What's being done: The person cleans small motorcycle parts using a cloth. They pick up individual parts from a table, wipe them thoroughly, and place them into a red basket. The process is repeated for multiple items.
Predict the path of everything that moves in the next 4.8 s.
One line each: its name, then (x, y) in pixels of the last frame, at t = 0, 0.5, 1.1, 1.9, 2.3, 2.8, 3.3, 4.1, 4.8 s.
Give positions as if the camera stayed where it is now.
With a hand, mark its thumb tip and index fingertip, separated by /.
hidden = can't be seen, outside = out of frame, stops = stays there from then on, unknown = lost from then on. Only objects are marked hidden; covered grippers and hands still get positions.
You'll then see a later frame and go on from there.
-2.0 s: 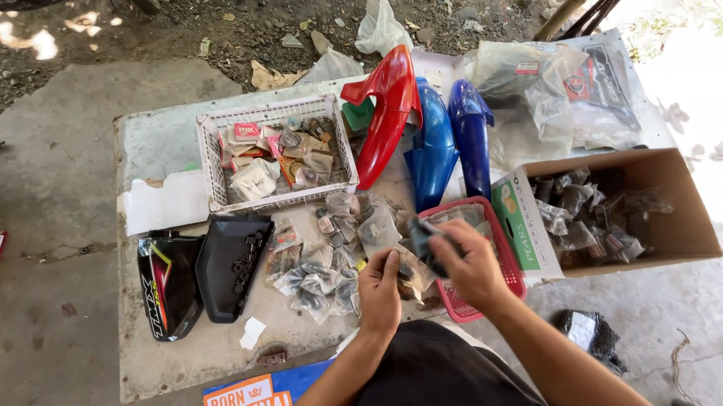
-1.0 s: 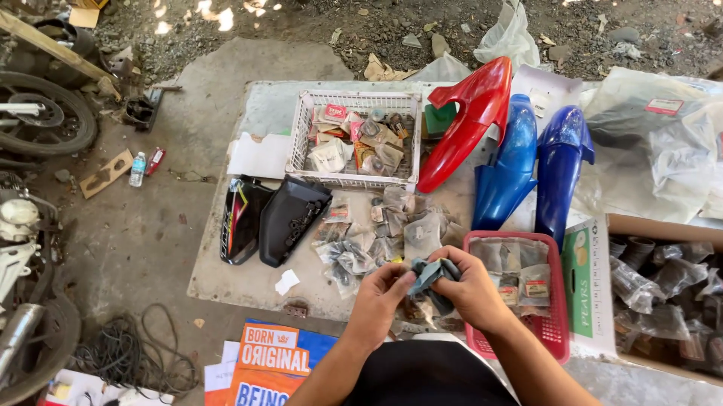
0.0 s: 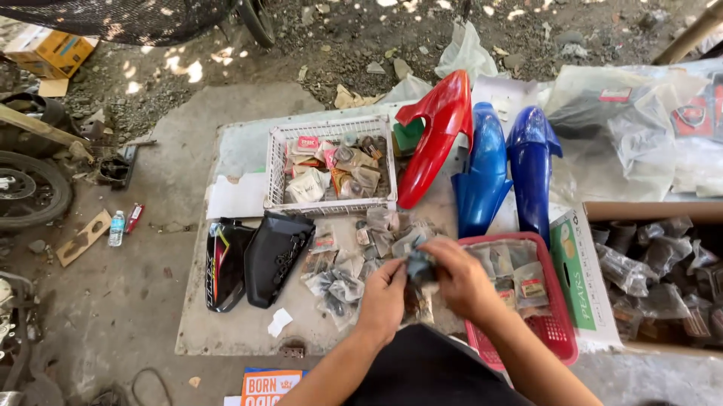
blue-grey cloth: (420, 265) (454, 256) (438, 250) (462, 244) (396, 284) (414, 290) (431, 255) (429, 256) (285, 289)
clear plastic packet with dark part: (418, 295) (426, 285) (425, 289) (405, 272) (378, 235) (374, 248) (387, 258) (379, 255) (249, 256)
left hand: (401, 267)/(415, 265) (414, 268)/(429, 265) (417, 272)/(432, 271) (392, 252)/(406, 247) (354, 222)/(377, 222) (341, 228)/(367, 226) (377, 240)/(380, 238) (379, 248)/(379, 240) (252, 272)/(270, 278)
right hand: (437, 261)/(416, 245) (467, 265)/(446, 251) (451, 256)/(428, 247) (447, 253)/(465, 220) (412, 299)/(384, 283) (439, 293)/(411, 285) (441, 275)/(423, 263) (448, 262)/(425, 248) (317, 288)/(281, 279)

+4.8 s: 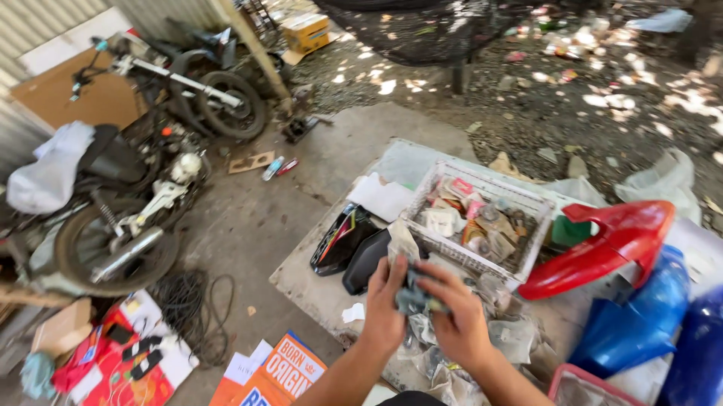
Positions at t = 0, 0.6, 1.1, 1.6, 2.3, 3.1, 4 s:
blue-grey cloth: (413, 293) (333, 268) (346, 265) (331, 289) (322, 285) (371, 254) (464, 322)
clear plastic packet with dark part: (402, 248) (339, 229) (337, 239) (352, 245) (343, 246) (359, 284) (472, 291)
left hand: (397, 262)/(406, 276) (340, 262)/(334, 238) (344, 268)/(339, 243) (350, 267)/(347, 244) (343, 274)/(342, 258) (369, 281)/(369, 266) (459, 327)/(460, 295)
right hand: (439, 311)/(417, 282) (357, 275)/(330, 262) (374, 273)/(349, 258) (350, 299)/(337, 294) (347, 299)/(324, 290) (397, 265)/(374, 250) (496, 348)/(478, 328)

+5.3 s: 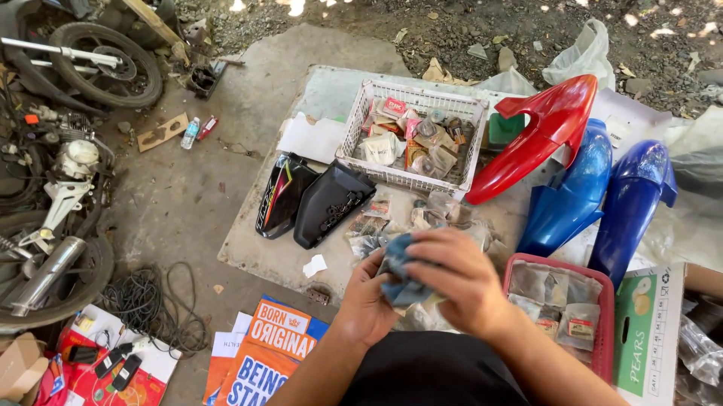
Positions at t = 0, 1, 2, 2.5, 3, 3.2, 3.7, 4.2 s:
blue-grey cloth: (402, 271) (447, 224) (446, 249) (465, 253) (475, 252) (422, 245) (433, 247) (501, 245)
clear plastic packet with dark part: hidden (402, 265) (406, 218) (415, 219) (426, 229) (430, 210) (410, 271) (437, 273)
left hand: (394, 276)/(398, 245) (388, 252)/(392, 239) (386, 216)/(389, 187) (392, 209)/(395, 188) (414, 228)/(408, 202) (405, 236)/(414, 212) (413, 285)/(430, 257) (424, 295)/(442, 262)
right hand: (427, 278)/(409, 265) (463, 236)/(456, 202) (465, 282)/(439, 254) (475, 271)/(451, 251) (485, 276)/(459, 256) (425, 273)/(409, 249) (440, 268)/(432, 243) (499, 275)/(493, 246)

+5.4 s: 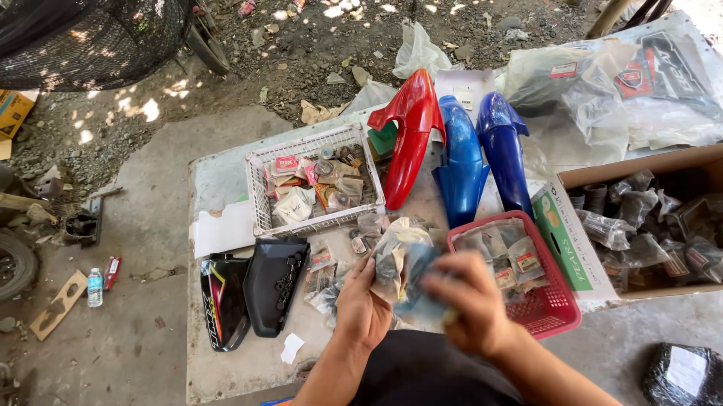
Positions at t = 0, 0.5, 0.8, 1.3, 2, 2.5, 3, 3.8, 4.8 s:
blue-grey cloth: (424, 280) (406, 268) (415, 234) (461, 270) (526, 341) (497, 312) (489, 292) (405, 367) (406, 295)
clear plastic packet with dark part: (392, 262) (392, 266) (394, 271) (432, 243) (497, 298) (473, 282) stops
yellowed plastic packet with metal part: hidden hidden hidden hidden hidden hidden hidden (388, 327) (377, 294)
left hand: (369, 261)/(381, 247) (378, 268)/(394, 257) (378, 272)/(392, 262) (422, 272)/(429, 231) (492, 280)/(481, 278) (468, 264)/(462, 255) (431, 285)/(426, 279) (371, 311)/(368, 309) (362, 282)/(368, 278)
right hand: (442, 306)/(422, 280) (418, 282)/(400, 273) (434, 251)/(413, 234) (439, 276)/(452, 263) (517, 314)/(517, 314) (508, 288)/(512, 297) (485, 298)/(487, 274) (391, 350)/(412, 332) (393, 269)/(396, 273)

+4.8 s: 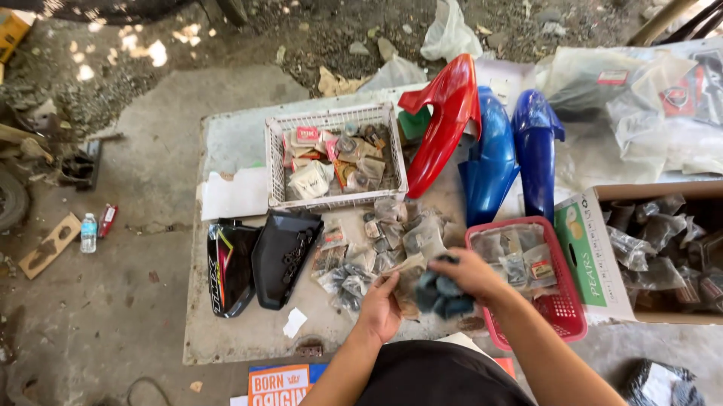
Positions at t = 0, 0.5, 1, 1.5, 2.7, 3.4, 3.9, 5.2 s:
blue-grey cloth: (443, 293) (411, 232) (411, 246) (412, 259) (405, 282) (439, 273) (417, 271) (406, 255)
yellowed plastic packet with metal part: (409, 288) (413, 267) (417, 282) (417, 281) (411, 297) (443, 238) hidden hidden
left hand: (394, 274)/(400, 271) (384, 258)/(393, 252) (404, 271)/(415, 257) (408, 269)/(378, 237) (404, 266)/(397, 240) (427, 259)/(424, 235) (392, 260)/(393, 240) (397, 240)/(393, 220)
right hand: (432, 266)/(432, 269) (436, 247)/(417, 221) (427, 243)/(412, 234) (421, 255)/(412, 242) (414, 285)/(402, 272) (447, 285)/(432, 270) (435, 283)/(416, 268) (432, 257)/(401, 245)

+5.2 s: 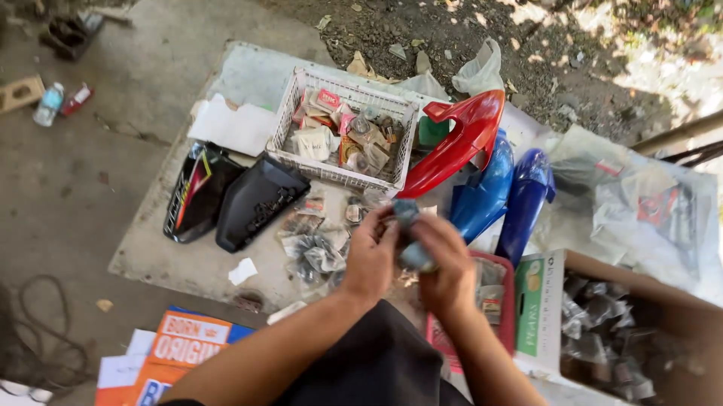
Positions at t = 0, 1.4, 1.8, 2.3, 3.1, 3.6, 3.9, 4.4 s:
blue-grey cloth: (410, 235) (398, 262) (378, 277) (403, 270) (392, 277) (394, 253) (398, 245) (389, 275)
yellowed plastic packet with metal part: hidden (408, 220) (405, 230) (390, 254) (392, 238) (387, 247) (389, 259) (388, 240)
left hand: (401, 222)/(405, 203) (372, 223)/(405, 226) (370, 230)/(395, 233) (366, 236)/(391, 240) (386, 245)/(394, 223) (377, 234)/(400, 226) (379, 240)/(401, 248) (359, 220)/(395, 209)
right hand: (432, 247)/(411, 223) (407, 264)/(392, 239) (399, 269)/(387, 237) (405, 268)/(402, 252) (394, 292)/(393, 236) (387, 271)/(395, 236) (400, 257)/(402, 226) (391, 292)/(382, 272)

